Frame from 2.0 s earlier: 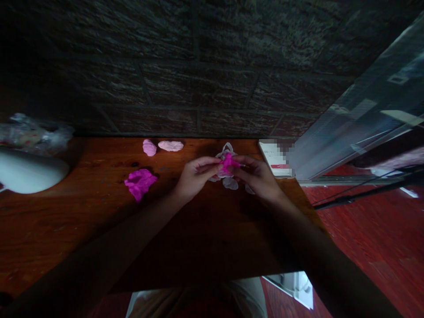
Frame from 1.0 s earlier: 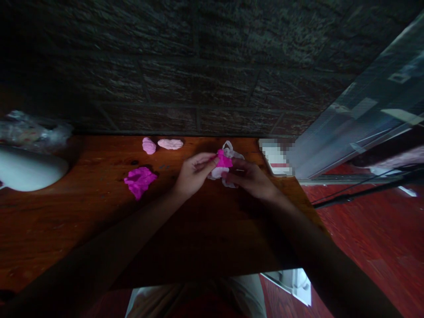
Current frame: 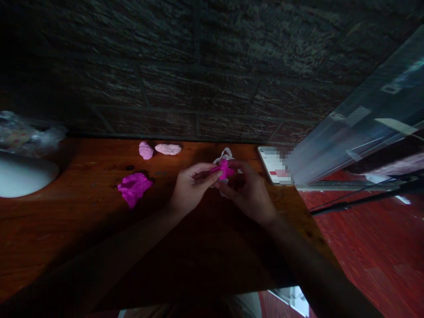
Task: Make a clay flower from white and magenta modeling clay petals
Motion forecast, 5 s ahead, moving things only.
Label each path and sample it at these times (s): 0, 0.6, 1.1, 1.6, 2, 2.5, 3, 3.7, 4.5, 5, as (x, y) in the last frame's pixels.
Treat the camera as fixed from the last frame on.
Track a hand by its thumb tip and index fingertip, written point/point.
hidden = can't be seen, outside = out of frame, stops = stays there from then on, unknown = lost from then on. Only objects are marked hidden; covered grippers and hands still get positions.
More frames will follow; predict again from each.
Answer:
left hand: (223, 174)/(220, 169) (219, 175)/(223, 169) (217, 173)/(219, 168) (217, 172)/(218, 170) (216, 173)/(217, 168) (215, 169)/(219, 167) (216, 173)/(217, 165) (224, 182)/(224, 163) (219, 169)/(222, 163) (219, 169)/(220, 169)
right hand: (217, 186)/(223, 166) (219, 184)/(218, 167) (218, 180)/(221, 170) (220, 178)/(222, 171) stops

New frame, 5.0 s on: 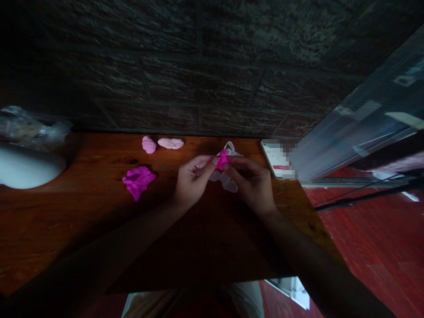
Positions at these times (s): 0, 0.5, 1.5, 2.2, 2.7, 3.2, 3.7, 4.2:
left hand: (222, 161)/(222, 162) (219, 164)/(218, 155) (217, 162)/(217, 154) (225, 170)/(224, 158) (222, 169)/(222, 158) (222, 169)/(222, 155) (224, 169)/(223, 161) (226, 174)/(223, 165)
right hand: (225, 168)/(225, 161) (223, 171)/(224, 162) (219, 174)/(225, 155) (229, 168)/(225, 155) (228, 164)/(227, 158) (230, 163)/(229, 155) stops

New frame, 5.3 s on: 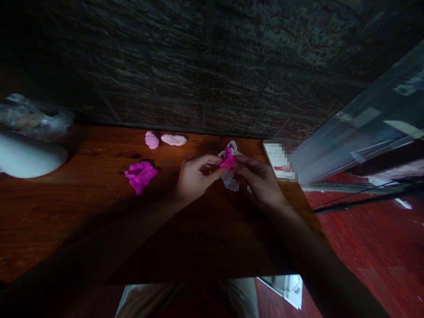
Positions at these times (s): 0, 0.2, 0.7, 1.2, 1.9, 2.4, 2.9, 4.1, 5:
left hand: (225, 169)/(224, 164) (226, 169)/(227, 164) (228, 170)/(227, 163) (228, 166)/(226, 161) (231, 171)/(227, 164) (230, 171)/(228, 157) (229, 171)/(229, 150) (227, 168)/(228, 157) (229, 170)/(226, 162)

